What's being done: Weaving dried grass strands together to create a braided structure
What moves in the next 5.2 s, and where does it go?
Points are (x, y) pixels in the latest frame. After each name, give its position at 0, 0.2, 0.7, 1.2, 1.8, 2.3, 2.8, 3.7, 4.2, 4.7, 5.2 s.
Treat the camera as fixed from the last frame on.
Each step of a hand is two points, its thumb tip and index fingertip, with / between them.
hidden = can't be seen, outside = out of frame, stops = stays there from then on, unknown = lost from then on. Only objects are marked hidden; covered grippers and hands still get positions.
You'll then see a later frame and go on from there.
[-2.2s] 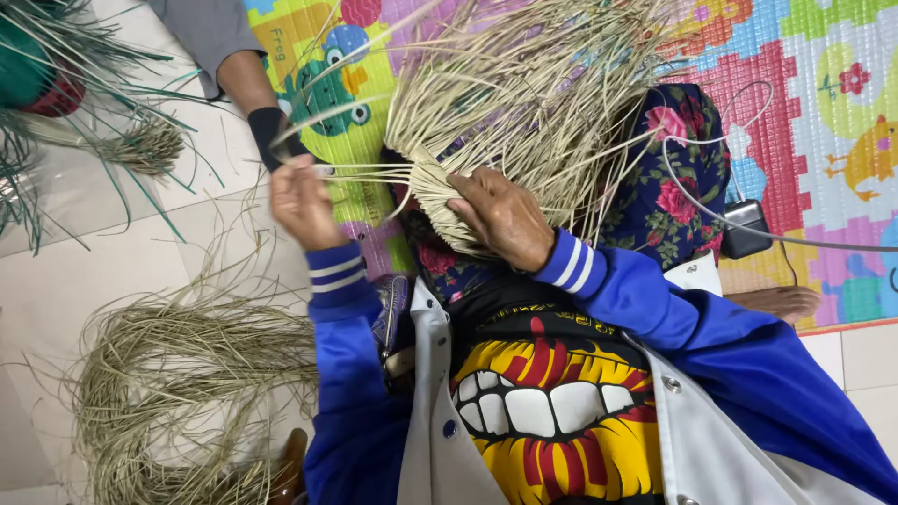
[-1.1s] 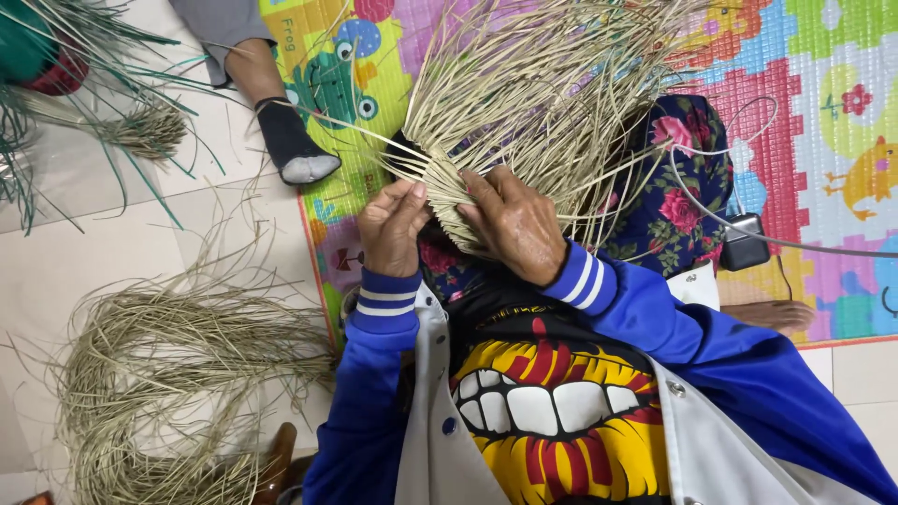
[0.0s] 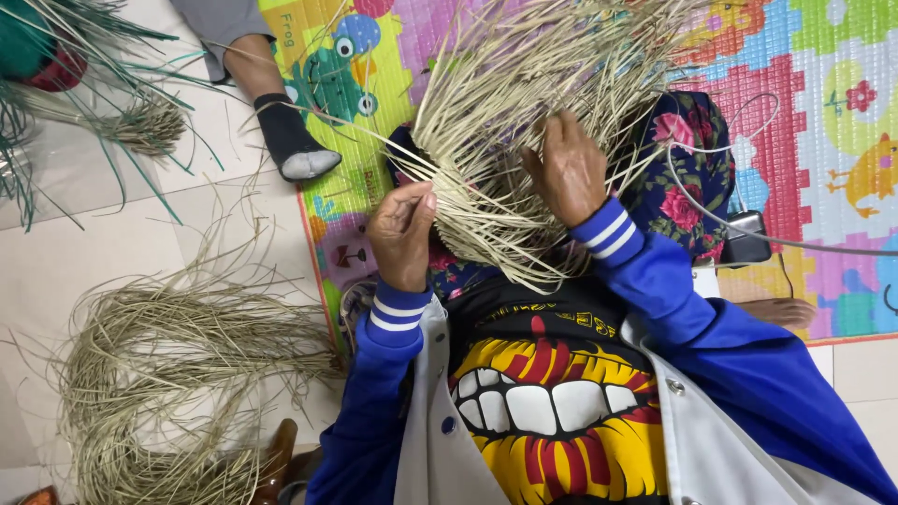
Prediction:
woven dried grass piece with long loose strands: (494, 137) (495, 139) (502, 128) (515, 117) (521, 115) (521, 109) (524, 119) (516, 121) stops
left hand: (435, 199)/(429, 184) (434, 207)/(411, 202) (443, 207)/(447, 199) (497, 158)/(502, 154) (469, 155)/(470, 141) (482, 155)/(481, 142) (457, 150)/(471, 147) (458, 163)/(465, 169) (463, 172)/(465, 170) (479, 189)/(472, 184) (463, 192)/(450, 195)
right hand: (526, 149)/(542, 129) (521, 140)/(541, 64) (460, 173)/(467, 187) (503, 141)/(506, 148) (485, 148)/(489, 152) (480, 148)/(496, 137) (440, 206)/(444, 198) (489, 178)/(485, 158) (492, 182)/(497, 175) (484, 193)/(496, 192) (480, 206)/(488, 206)

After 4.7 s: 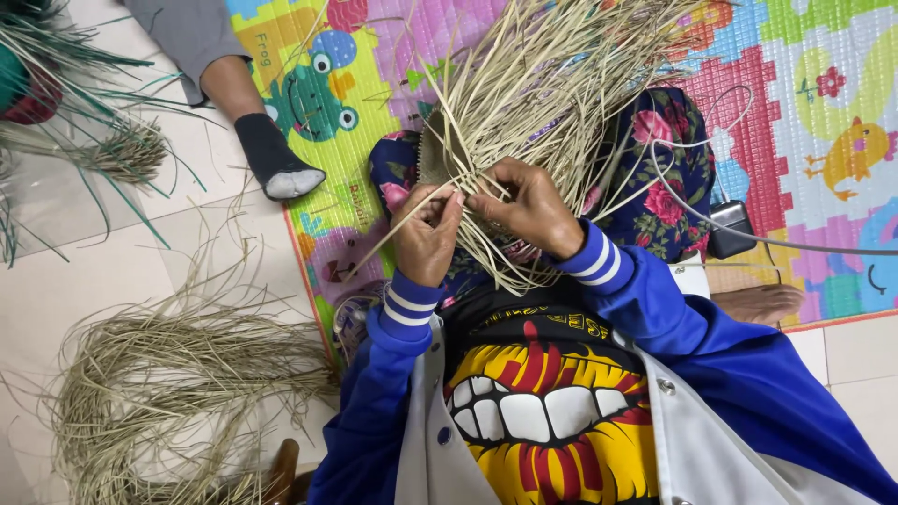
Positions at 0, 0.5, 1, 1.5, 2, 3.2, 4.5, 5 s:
left hand: (463, 197)/(455, 193) (447, 201)/(434, 205) (429, 188)/(422, 184) (426, 197)/(429, 206) (446, 206)/(447, 209) (445, 204)/(450, 199) (444, 191)/(441, 180) (434, 193)/(440, 186)
right hand: (467, 201)/(480, 200) (464, 214)/(473, 214) (456, 219)/(470, 227) (468, 220)/(474, 232) (453, 192)/(458, 193) (462, 206)/(468, 202) (455, 195)/(457, 191) (453, 189)/(453, 195)

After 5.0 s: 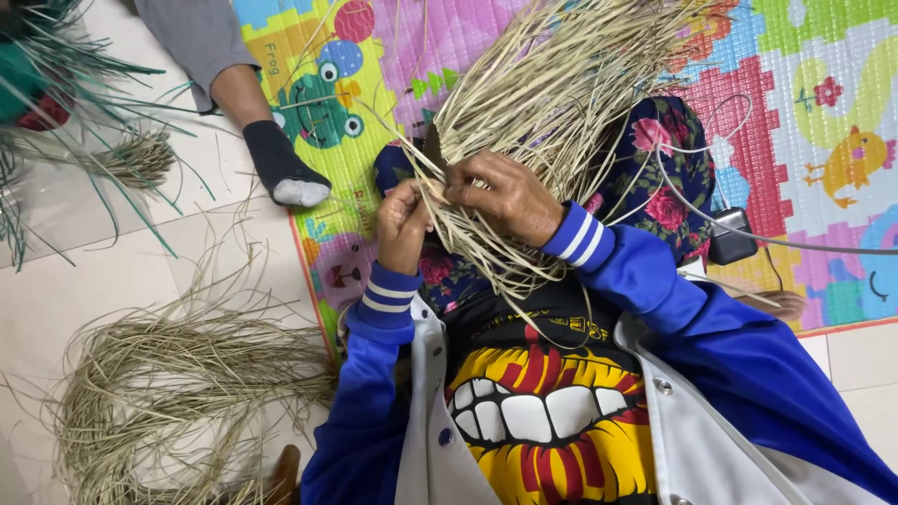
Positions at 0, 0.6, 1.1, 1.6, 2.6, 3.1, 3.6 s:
right hand: (453, 191)/(452, 197) (452, 204)/(452, 209) (452, 175)/(439, 160) (443, 185)/(435, 168) (446, 185)/(442, 178) (442, 181)/(436, 166) (445, 206)/(452, 206)

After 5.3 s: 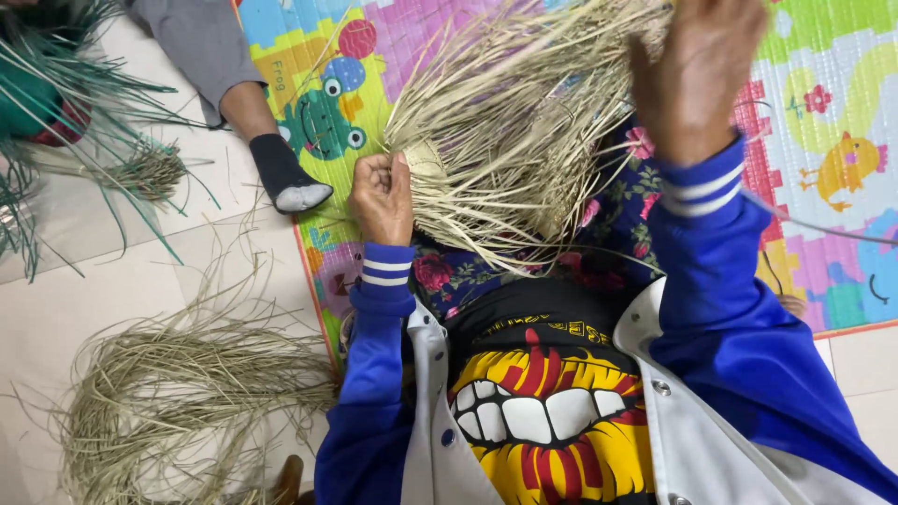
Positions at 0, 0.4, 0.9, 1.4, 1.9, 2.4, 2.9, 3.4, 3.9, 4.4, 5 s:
left hand: (401, 158)/(395, 167) (421, 173)/(420, 187) (289, 159)/(295, 163) (413, 231)/(418, 223) (422, 208)/(429, 206) (425, 213)/(424, 204) (442, 209)/(434, 206) (426, 204)/(423, 197) (415, 193)/(417, 197) (429, 190)/(436, 206) (424, 196)/(436, 208)
right hand: (638, 29)/outside (445, 198)/(462, 189) (452, 217)/(465, 219) (445, 215)/(459, 221) (444, 220)/(461, 226) (449, 217)/(465, 222) (447, 214)/(436, 196) (446, 232)/(452, 220) (444, 228)/(450, 224) (447, 231)/(453, 225) (522, 164)/(541, 102)

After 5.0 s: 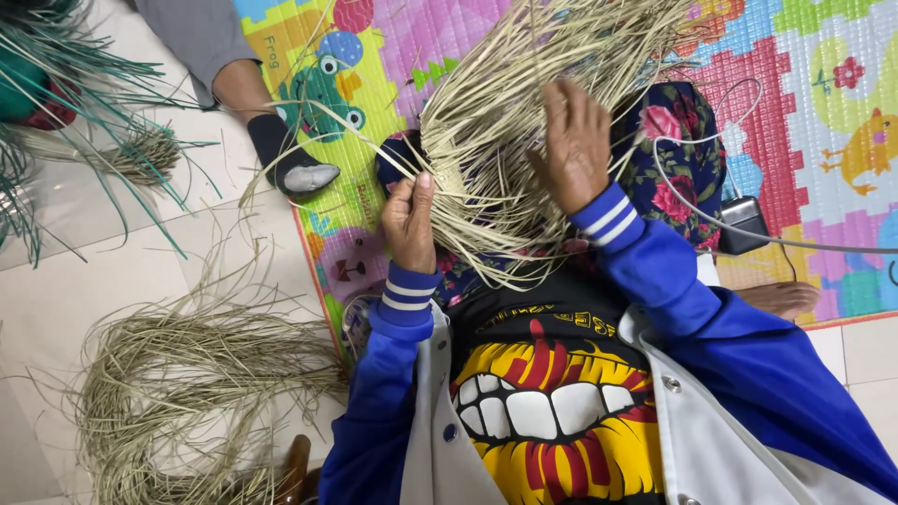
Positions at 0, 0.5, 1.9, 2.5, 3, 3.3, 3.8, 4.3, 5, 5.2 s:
woven dried grass piece with long loose strands: (494, 135) (493, 124) (508, 120) (513, 120) (504, 130) (511, 130) (513, 133) (518, 134) (510, 135) (504, 134)
left hand: (424, 180)/(437, 193) (425, 184)/(436, 188) (442, 192)/(445, 183) (436, 191)/(441, 185) (444, 193)/(441, 184) (460, 194)/(456, 191) (457, 191)/(454, 194) (463, 184)/(462, 192) (447, 209)/(449, 217) (439, 207)/(442, 225)
right hand: (529, 143)/(549, 76) (475, 192)/(477, 150) (428, 170)/(436, 172) (419, 158)/(415, 141) (474, 202)/(472, 196) (467, 194)/(472, 182) (473, 182)/(479, 186) (397, 301)/(398, 305) (470, 208)/(469, 200) (481, 194)/(465, 176)

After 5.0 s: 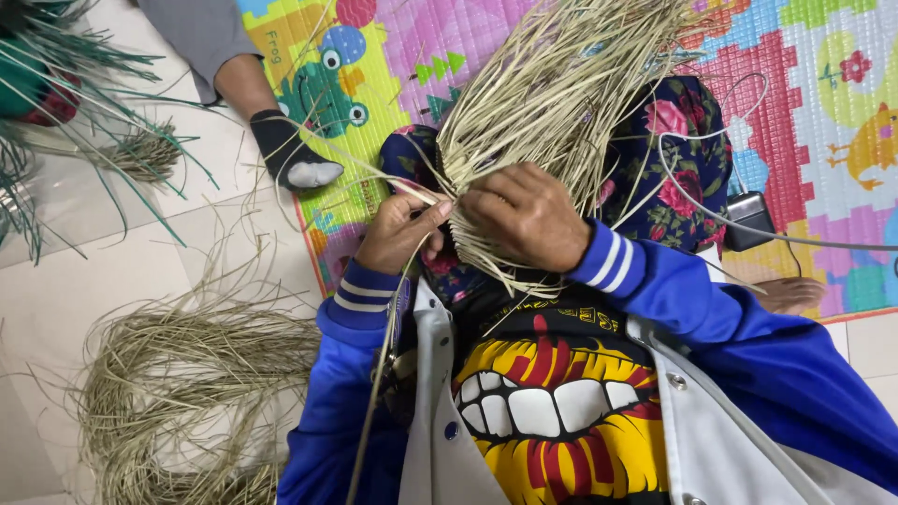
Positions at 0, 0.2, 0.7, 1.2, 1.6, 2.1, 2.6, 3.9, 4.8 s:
woven dried grass piece with long loose strands: (508, 132) (503, 131) (499, 133) (502, 139) (513, 145) (519, 149) (520, 130) (518, 121) (509, 125)
left hand: (446, 207)/(448, 216) (438, 205)/(441, 223) (436, 218)/(448, 221) (439, 215)/(445, 221) (460, 225)/(459, 222) (475, 228)/(471, 229) (472, 218)/(474, 219) (466, 215)/(471, 207) (452, 207)/(459, 210)
right hand: (469, 206)/(468, 198) (480, 192)/(464, 174) (467, 192)/(462, 183) (471, 245)/(467, 241) (478, 232)/(502, 228) (496, 247)/(512, 245) (496, 196)/(479, 171) (460, 201)/(465, 196) (476, 217)/(481, 210)

